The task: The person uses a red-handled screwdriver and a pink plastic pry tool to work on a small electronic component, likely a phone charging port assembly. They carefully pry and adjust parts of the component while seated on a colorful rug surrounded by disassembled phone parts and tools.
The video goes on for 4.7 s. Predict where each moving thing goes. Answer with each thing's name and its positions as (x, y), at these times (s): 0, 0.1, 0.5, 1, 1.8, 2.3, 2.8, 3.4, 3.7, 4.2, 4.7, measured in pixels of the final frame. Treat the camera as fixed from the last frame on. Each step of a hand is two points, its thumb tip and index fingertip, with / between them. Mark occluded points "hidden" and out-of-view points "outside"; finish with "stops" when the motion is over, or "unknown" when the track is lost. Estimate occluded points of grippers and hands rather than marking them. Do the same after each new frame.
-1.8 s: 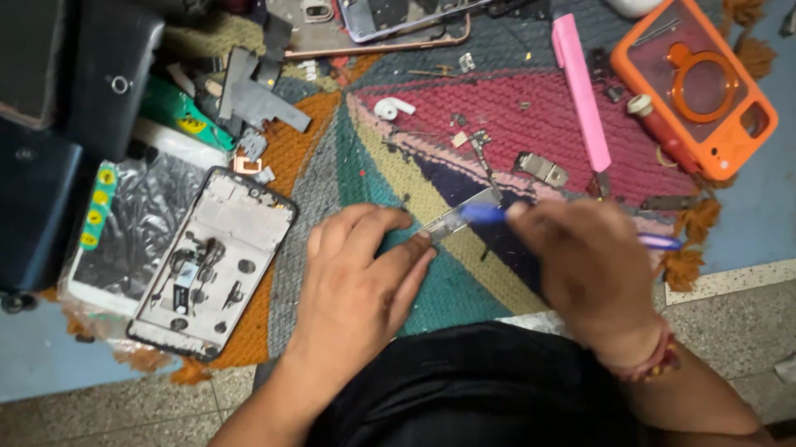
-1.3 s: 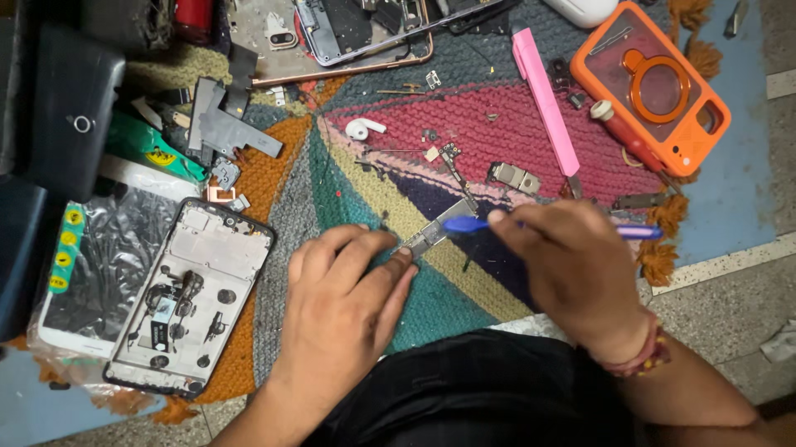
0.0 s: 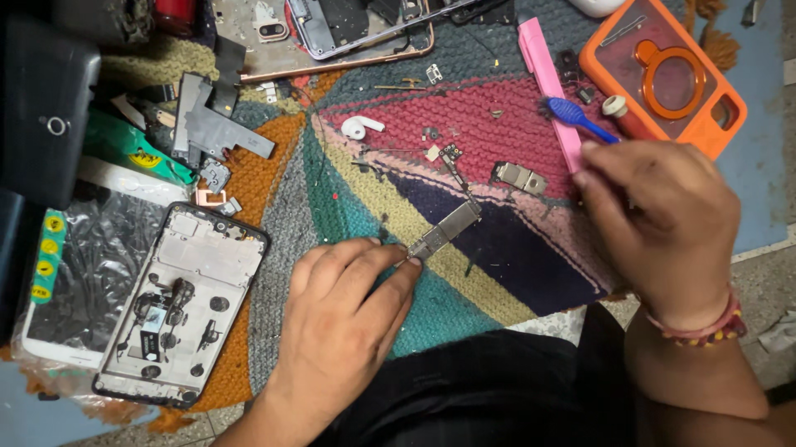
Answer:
small black and silver speaker module: (521, 178) (521, 178) (519, 179) (520, 202) (455, 287) (430, 299) (419, 319) (430, 323) (496, 268) (511, 218) (522, 220)
left hand: (413, 292)/(416, 266) (412, 292)/(416, 266) (414, 295)/(418, 267) (413, 296)/(417, 269) (433, 303)/(423, 271) (423, 320)/(425, 285) (423, 330)/(415, 298) (421, 330)/(425, 299) (421, 301)/(412, 282) (419, 308)/(414, 286) (410, 306)/(407, 289)
right hand: (579, 175)/(590, 153) (555, 193)/(565, 167) (530, 203)/(542, 167) (527, 209)/(544, 194) (475, 296)/(480, 287) (446, 313)/(455, 298) (453, 315)/(447, 310) (457, 328)/(448, 318) (513, 277)/(513, 262) (547, 250)/(524, 215) outside

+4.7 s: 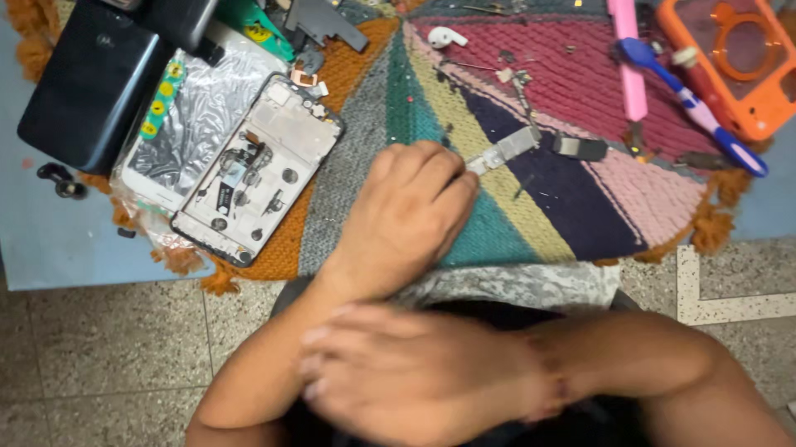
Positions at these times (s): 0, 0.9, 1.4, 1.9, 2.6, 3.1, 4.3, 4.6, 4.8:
narrow silver phone logic board: (502, 151) (502, 160) (502, 157) (503, 156) (502, 157) (486, 173) (508, 157) stops
thin wooden toothpick: (483, 9) (483, 9) (483, 9) (483, 9) (517, 7) hidden (549, 64) stops
right hand: (365, 412)/(329, 390) (426, 408)/(405, 388) (494, 88)/(490, 62) (512, 74)/(519, 58) (519, 33)/(533, 24) (505, 192)/(515, 179) outside outside (792, 61)/outside

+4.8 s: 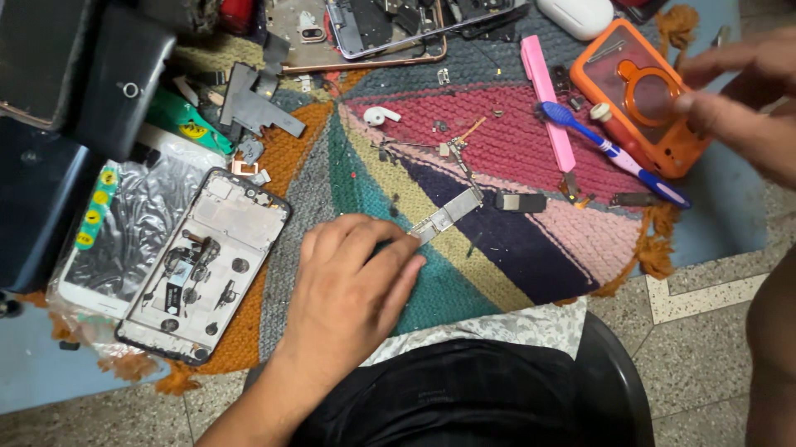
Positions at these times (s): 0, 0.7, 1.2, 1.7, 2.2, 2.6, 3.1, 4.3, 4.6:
red-handled screwdriver: (631, 143) (636, 142) (636, 198) (554, 245) (548, 246) stops
left hand: (419, 265)/(415, 241) (416, 269)/(418, 246) (436, 285)/(442, 239) stops
right hand: (686, 104)/(688, 78) (625, 143)/(632, 122) (645, 189)/(643, 171) (515, 250)/(532, 241) (510, 250)/(530, 247) (506, 248)/(528, 244) (505, 248)/(523, 244) (506, 247)/(519, 241) (510, 248)/(526, 242)

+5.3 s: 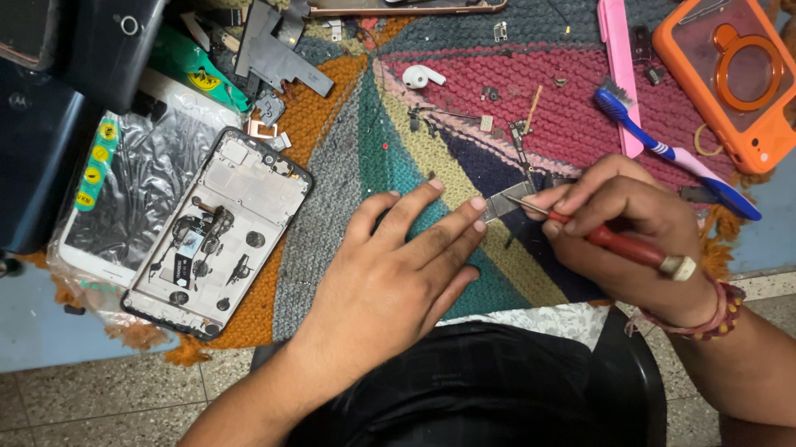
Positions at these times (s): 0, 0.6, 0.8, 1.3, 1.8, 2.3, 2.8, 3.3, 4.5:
narrow silver phone logic board: (494, 206) (486, 209) (484, 210) (478, 200) stops
red-handled screwdriver: (599, 236) (601, 240) (587, 244) (575, 246) (569, 248) (569, 248) (568, 251) (569, 250) (559, 257)
left hand: (473, 280)/(480, 226) (449, 283)/(445, 238) (443, 285)/(439, 239) (445, 291)/(442, 243) (471, 325)/(456, 253) stops
right hand: (553, 235)/(570, 232) (549, 237)/(569, 238) (543, 247)/(558, 244) (528, 246)/(545, 238) (523, 251)/(540, 242) (526, 247)/(541, 239) (523, 249)/(541, 240) (528, 247)/(544, 240) (519, 260)/(532, 248)

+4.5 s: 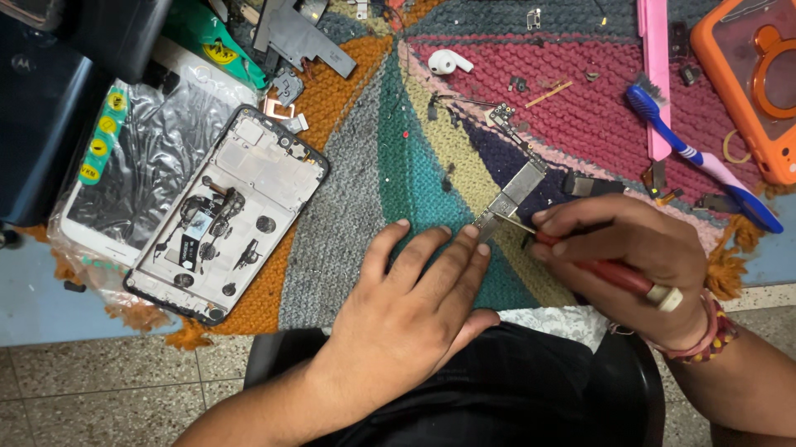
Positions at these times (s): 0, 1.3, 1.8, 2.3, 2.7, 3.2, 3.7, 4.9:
red-handled screwdriver: (588, 261) (596, 264) (595, 257) (600, 249) (603, 245) (603, 247) (613, 236) (582, 296)
left hand: (493, 322)/(481, 250) (493, 324)/(483, 250) (494, 324)/(483, 249) (494, 325)/(484, 251) (494, 324)/(484, 250) (493, 324)/(483, 250) (494, 324)/(482, 251) (475, 293)/(455, 237)
right hand: (544, 261)/(560, 250) (551, 261)/(568, 254) (552, 249)/(570, 244) (558, 242)/(575, 237) (561, 239)/(576, 234) (562, 238)/(577, 235) (570, 226)/(589, 223) (544, 282)/(558, 273)

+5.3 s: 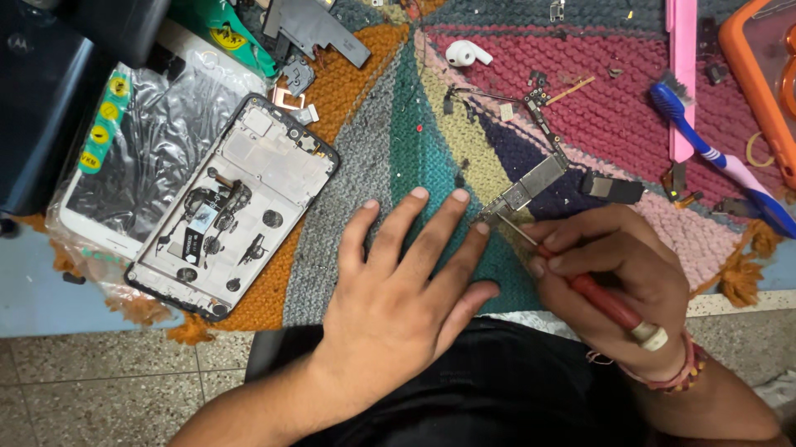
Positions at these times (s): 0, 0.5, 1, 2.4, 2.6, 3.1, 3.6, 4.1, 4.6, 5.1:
red-handled screwdriver: (580, 281) (577, 281) (577, 282) (608, 275) (608, 275) (609, 275) (609, 276) (610, 280) stops
right hand: (538, 271)/(558, 267) (535, 268)/(556, 268) (534, 268)/(555, 269) (558, 249)/(581, 257) (559, 248)/(584, 257) (562, 249)/(583, 259) (561, 251)/(585, 257) (560, 256)/(583, 263) stops

